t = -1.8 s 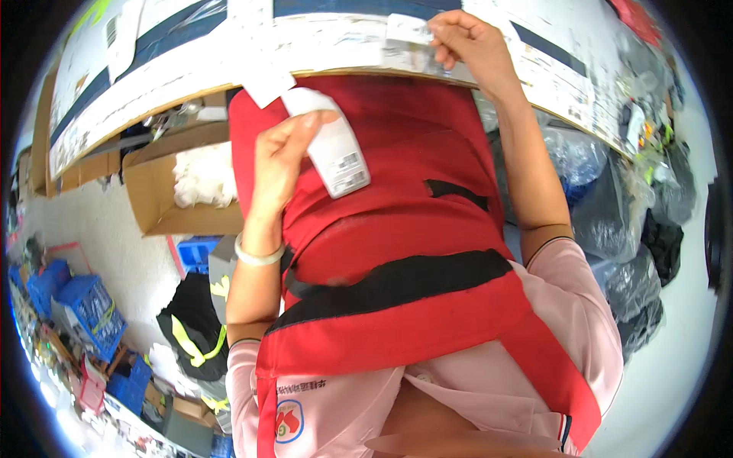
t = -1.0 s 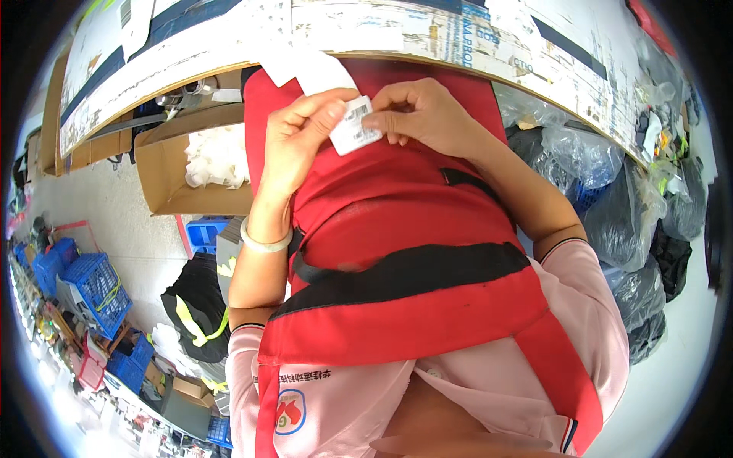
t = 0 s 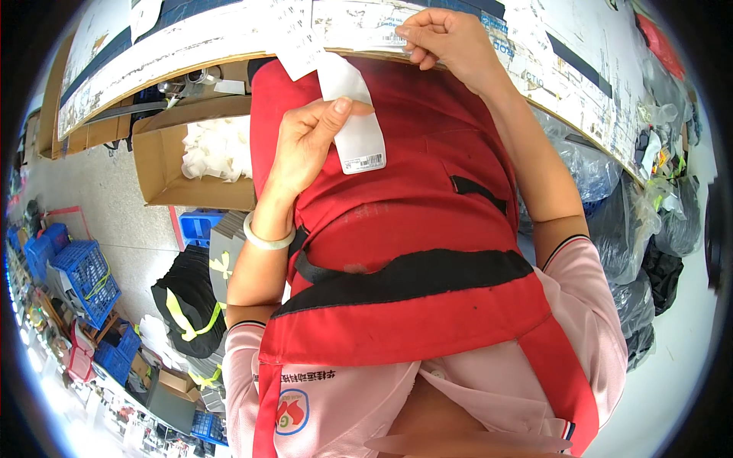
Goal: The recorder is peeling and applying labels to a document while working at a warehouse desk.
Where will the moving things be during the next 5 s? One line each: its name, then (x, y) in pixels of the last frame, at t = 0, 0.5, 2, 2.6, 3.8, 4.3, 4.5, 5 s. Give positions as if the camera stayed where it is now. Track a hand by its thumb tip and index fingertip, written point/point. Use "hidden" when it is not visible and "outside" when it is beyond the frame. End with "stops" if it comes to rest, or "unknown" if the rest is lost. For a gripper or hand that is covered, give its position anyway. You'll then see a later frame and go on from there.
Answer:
white label backing strip: (353, 114) (354, 115) (362, 113) (347, 87) (365, 124) stops
small barcode label: (391, 38) (383, 38) (527, 33) hidden hidden hidden hidden hidden
small barcode label: hidden hidden hidden (380, 113) (388, 36) (385, 38) stops
left hand: (343, 103)/(364, 114) (351, 105)/(367, 112) (367, 131)/(373, 109) (366, 118)/(371, 101) (367, 129)/(378, 142) stops
right hand: (401, 31)/(402, 34) (403, 30)/(404, 38) (536, 39)/(535, 39) (392, 131)/(394, 131) (401, 30)/(403, 36) (396, 31)/(399, 36) stops

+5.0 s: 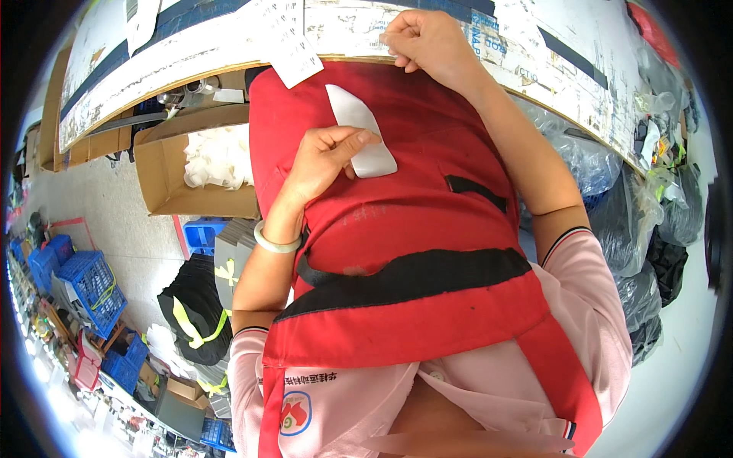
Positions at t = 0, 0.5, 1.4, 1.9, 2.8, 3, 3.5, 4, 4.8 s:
white label backing strip: (360, 131) (344, 134) (183, 167) hidden hidden hidden hidden hidden hidden
small barcode label: (373, 41) (506, 24) hidden hidden hidden hidden hidden hidden hidden
left hand: (366, 137)/(375, 142) (342, 136)/(352, 128) (203, 156)/(187, 157) (318, 105)/(324, 89) (347, 71)/(339, 42) (346, 70)/(336, 41) (357, 74)/(346, 46) (361, 70)/(346, 43) (354, 79)/(360, 53)
right hand: (384, 37)/(386, 40) (522, 25)/(518, 29) (414, 51)/(415, 44) (424, 40)/(424, 34) (400, 64)/(398, 32) (387, 61)/(383, 28) (377, 57)/(371, 33) (385, 57)/(382, 28) (404, 67)/(397, 41)

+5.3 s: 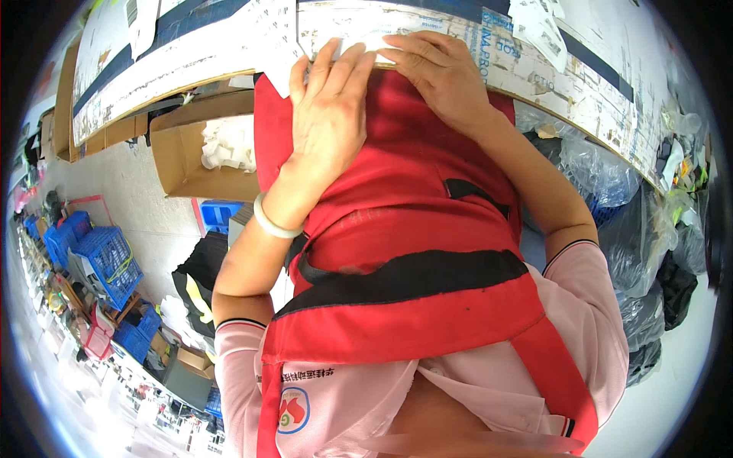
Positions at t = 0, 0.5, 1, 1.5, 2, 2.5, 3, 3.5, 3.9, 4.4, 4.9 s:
left hand: (353, 92)/(371, 55) (343, 92)/(365, 49) (366, 51)/(358, 25) (368, 49)/(361, 33) (358, 41)/(363, 18) (362, 46)/(368, 22) (365, 43)/(383, 18) (343, 59)/(331, 24) (348, 64)/(333, 33) (341, 64)/(331, 35) (350, 68)/(337, 35)
right hand: (404, 72)/(388, 53) (406, 69)/(387, 52) (403, 70)/(387, 51) (402, 69)/(386, 53) (401, 68)/(384, 52) (404, 65)/(392, 46) (404, 69)/(392, 51) (403, 67)/(387, 48) (402, 67)/(383, 48) (448, 60)/(440, 48) (434, 58)/(428, 44)

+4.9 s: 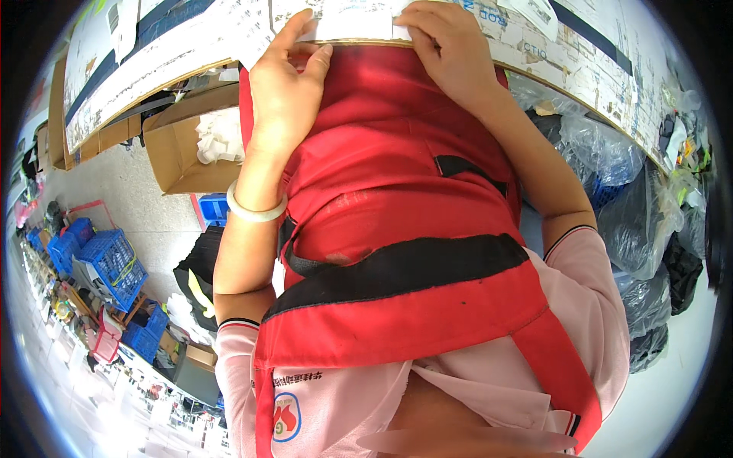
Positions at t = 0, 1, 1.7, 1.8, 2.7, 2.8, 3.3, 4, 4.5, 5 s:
strip of barcode labels: (252, 41) hidden (240, 49) (236, 62) (274, 151) (273, 150) (277, 152) (319, 125) (311, 123) (313, 123)
stack of white tags: (355, 25) (356, 26) (340, 27) stops
small barcode label: hidden hidden hidden hidden hidden hidden (302, 109) (356, 23) stops
left hand: (327, 48)/(311, 17) (339, 40)/outside (231, 101)/(235, 91) (232, 99)/(249, 92) (283, 99)/(292, 88) (285, 102)/(293, 92) (295, 113)/(300, 102) (315, 94)/(324, 86) (300, 85)/(312, 80) (303, 88)/(316, 81)
right hand: (412, 30)/(405, 17) (384, 40)/(388, 5) (279, 59)/(269, 53) (278, 67)/(270, 60) (304, 84)/(303, 86) (305, 87)/(301, 91) (320, 108)/(312, 116) (367, 23)/(368, 28) (367, 11)/(374, 19) (366, 12)/(373, 20)

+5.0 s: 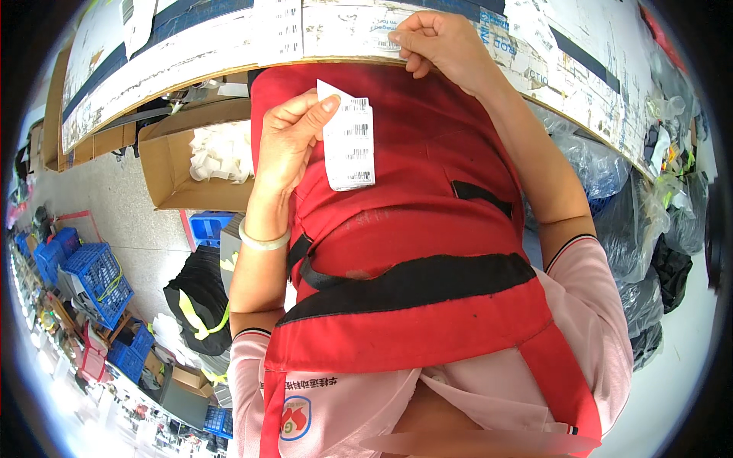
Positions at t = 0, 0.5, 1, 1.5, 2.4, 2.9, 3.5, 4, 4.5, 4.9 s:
strip of barcode labels: (347, 137) (347, 138) (337, 144) (351, 137) (363, 136) (340, 135) (343, 134) (342, 135) (336, 133) (341, 128)
small barcode label: (383, 42) (377, 44) (458, 22) hidden hidden hidden hidden hidden hidden hidden
small barcode label: hidden hidden hidden hidden (356, 97) (388, 39) (383, 40) (379, 40) (512, 22) hidden
left hand: (332, 102)/(343, 97) (331, 103)/(343, 98) (317, 108)/(329, 105) (328, 98)/(338, 97) (338, 91)/(349, 99) (314, 82)/(329, 90) (319, 80)/(336, 87) (321, 80)/(336, 88) (301, 79)/(319, 84) (298, 79)/(317, 78)
right hand: (393, 34)/(397, 42) (392, 37)/(397, 46) (477, 25)/(472, 30) (506, 37)/(510, 27) (375, 93)/(372, 91) (406, 36)/(403, 40) (401, 34)/(403, 43) (395, 37)/(398, 44) (519, 31)/(519, 33) (508, 45)/(517, 43)

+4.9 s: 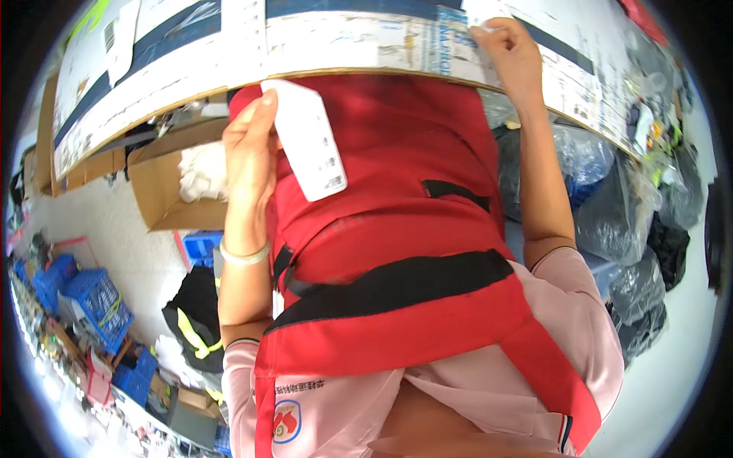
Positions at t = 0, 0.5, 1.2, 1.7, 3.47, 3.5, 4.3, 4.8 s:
strip of barcode labels: (308, 140) (308, 140) (314, 141) (316, 140) (326, 131) (328, 130) (326, 135) (313, 138)
small barcode label: hidden (305, 117) (347, 53) (341, 52) hidden hidden hidden hidden
small barcode label: hidden hidden hidden hidden hidden hidden (321, 118) (345, 54)
left hand: (264, 97)/(282, 95) (297, 121)/(306, 101) (290, 102)/(315, 109) (298, 105)/(315, 105) (306, 116)/(313, 100) (308, 113)/(314, 97) (324, 128)/(328, 122) (281, 102)/(312, 111)
right hand: (469, 38)/(479, 36) (323, 127)/(324, 131) (359, 44)/(358, 48) (358, 43)/(362, 51) (389, 88)/(389, 83) (376, 101)/(377, 98) (340, 111)/(337, 106) (360, 44)/(360, 48)

